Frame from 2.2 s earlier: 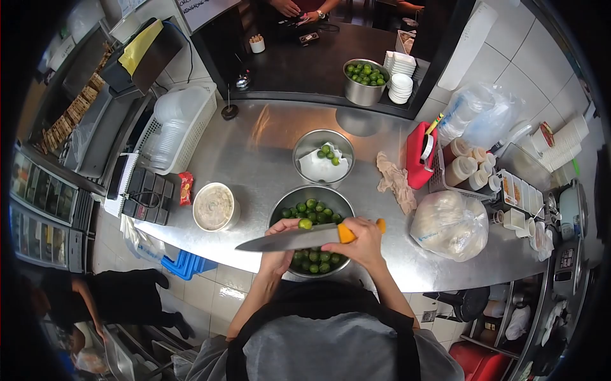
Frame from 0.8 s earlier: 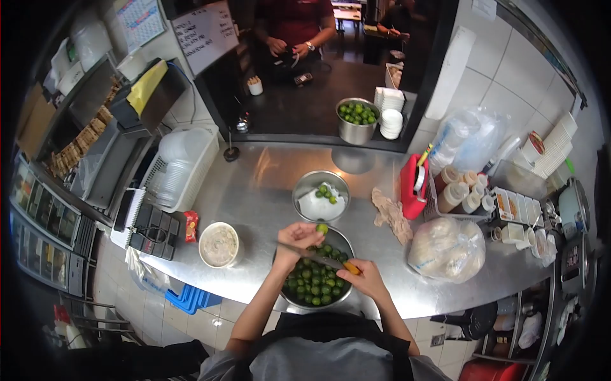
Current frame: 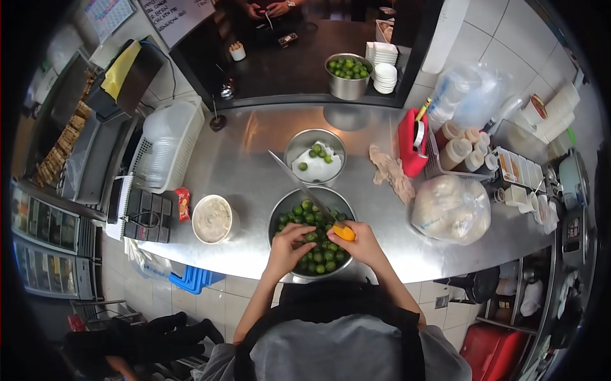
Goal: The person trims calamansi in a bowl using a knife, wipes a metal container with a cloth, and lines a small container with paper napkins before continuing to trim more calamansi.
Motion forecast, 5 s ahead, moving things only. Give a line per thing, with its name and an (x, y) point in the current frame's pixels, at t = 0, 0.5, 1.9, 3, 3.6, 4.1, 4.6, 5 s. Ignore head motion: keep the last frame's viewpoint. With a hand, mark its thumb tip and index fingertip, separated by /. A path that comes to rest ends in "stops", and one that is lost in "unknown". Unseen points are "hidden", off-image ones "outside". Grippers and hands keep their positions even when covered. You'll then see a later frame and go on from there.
knife with orange handle: (313, 198) (310, 201) (313, 240) (314, 210) (310, 209) (310, 208) (310, 213) (307, 242)
green calamansi: hidden hidden hidden hidden (321, 243) (314, 235) (305, 227) (305, 227)
left hand: (312, 245)/(314, 230) (320, 247)/(319, 229) (298, 234)/(304, 227) (309, 246)/(310, 234) (321, 251)/(323, 235) (314, 244)/(315, 230) (297, 234)/(300, 223) (295, 231)/(300, 225)
right hand: (329, 236)/(334, 231) (326, 239)/(333, 234) (324, 251)/(350, 236) (336, 240)/(339, 235) (330, 243)/(336, 237) (334, 238)/(341, 231) (330, 234)/(348, 231) (320, 254)/(346, 240)

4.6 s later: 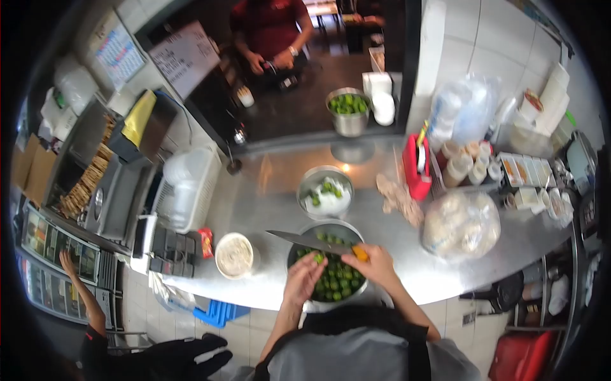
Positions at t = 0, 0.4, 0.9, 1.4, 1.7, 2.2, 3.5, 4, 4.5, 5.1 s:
knife with orange handle: (322, 245) (320, 270) (328, 264) (329, 258) (337, 234) (320, 240) (313, 245) (318, 245) stops
green calamansi: (320, 258) (319, 259) (317, 259) (322, 238) (325, 225) (330, 205) stops
green calamansi: hidden hidden hidden hidden hidden (333, 264) (332, 268) (328, 264) (315, 259) (314, 258)
left hand: (312, 264)/(315, 254) (310, 262)/(314, 257) (309, 264)/(311, 258) (315, 249)/(318, 244) (327, 250)/(326, 240) (328, 268)/(332, 257) (329, 276)/(328, 264) (327, 272)/(324, 259) (313, 266)/(310, 254) (312, 266)/(310, 254)
right hand: (340, 262)/(358, 258) (332, 280)/(356, 266) (339, 277)/(361, 261) (343, 267)/(364, 259) (354, 259)/(362, 258) (345, 264)/(349, 260) (340, 269)/(346, 261) (340, 273)/(345, 266) (347, 264)/(356, 258) (346, 266)/(354, 260)

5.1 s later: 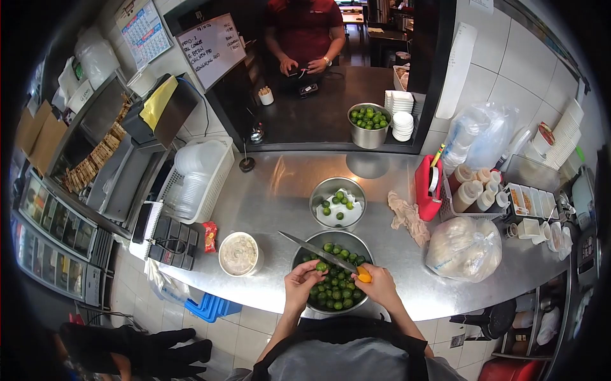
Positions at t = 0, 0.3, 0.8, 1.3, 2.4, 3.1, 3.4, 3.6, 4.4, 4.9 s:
knife with orange handle: (328, 256) (328, 256) (327, 257) (330, 266) (340, 267) (331, 251) (329, 252) stops
left hand: (319, 274)/(318, 262) (320, 275)/(318, 262) (317, 273)/(318, 262) (317, 265)/(322, 259) (316, 264)/(323, 260) (311, 281)/(313, 273) (309, 278)/(312, 269) (310, 279)/(311, 269) (339, 290)/(339, 274) (340, 287)/(341, 271)
right hand: (352, 278)/(360, 272) (351, 278)/(360, 274) (350, 278)/(360, 274) (342, 279)/(361, 270) (352, 279)/(373, 265) (352, 278)/(357, 272) (348, 278)/(355, 272) (348, 277)/(354, 271) (343, 286)/(352, 276) (345, 282)/(352, 273)

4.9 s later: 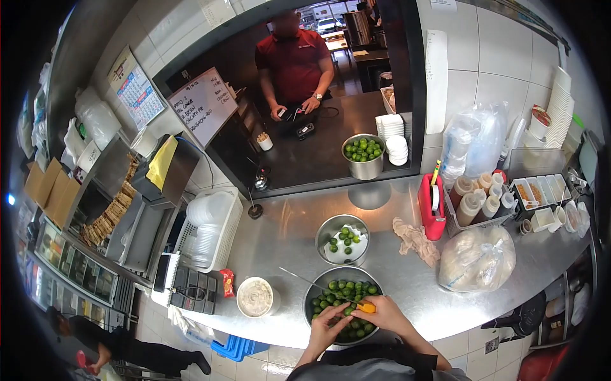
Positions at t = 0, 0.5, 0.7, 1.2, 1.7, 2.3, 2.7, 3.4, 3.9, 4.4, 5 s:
knife with orange handle: (331, 291) (331, 289) (342, 283) (330, 273) (335, 312) (335, 312) (344, 283) (339, 286) (340, 283) (343, 282) (332, 277)
green calamansi: (348, 311) (347, 310) (337, 300) (342, 301) (338, 299) (339, 300) (336, 258) hidden hidden hidden hidden
left hand: (350, 319)/(349, 305) (347, 317)/(345, 304) (335, 307)/(333, 294) (339, 309)/(339, 295) (328, 303)/(334, 296) (329, 303)/(334, 297) (334, 271)/(330, 261) (317, 317)/(316, 318) (321, 317)/(320, 313) (326, 320)/(321, 305) (344, 316)/(343, 299)
right hand: (353, 315)/(361, 305) (354, 312)/(361, 304) (358, 305)/(365, 298) (351, 302)/(355, 296) (347, 321)/(370, 307) (348, 318)/(370, 302) (360, 306)/(372, 300) (358, 312)/(364, 305) (359, 311)/(364, 304) (360, 310)/(367, 303) (349, 309)/(355, 300)

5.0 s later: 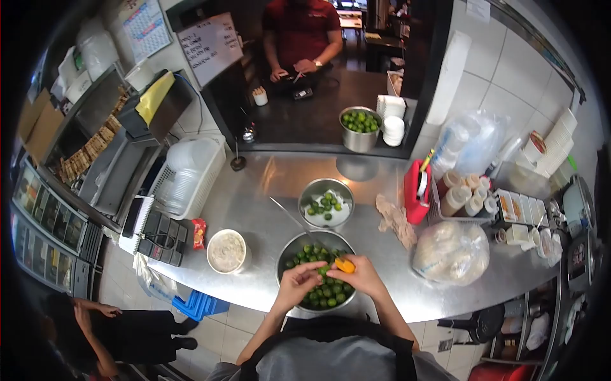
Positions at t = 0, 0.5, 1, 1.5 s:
knife with orange handle: (314, 238) (324, 241) (323, 242) (315, 269)
left hand: (322, 280)/(323, 263) (324, 282)/(325, 269) (326, 283)/(326, 272) (306, 268)/(309, 262)
right hand: (328, 274)/(334, 266) (333, 278)/(335, 273) (336, 277)/(341, 276) (325, 279)/(346, 273)

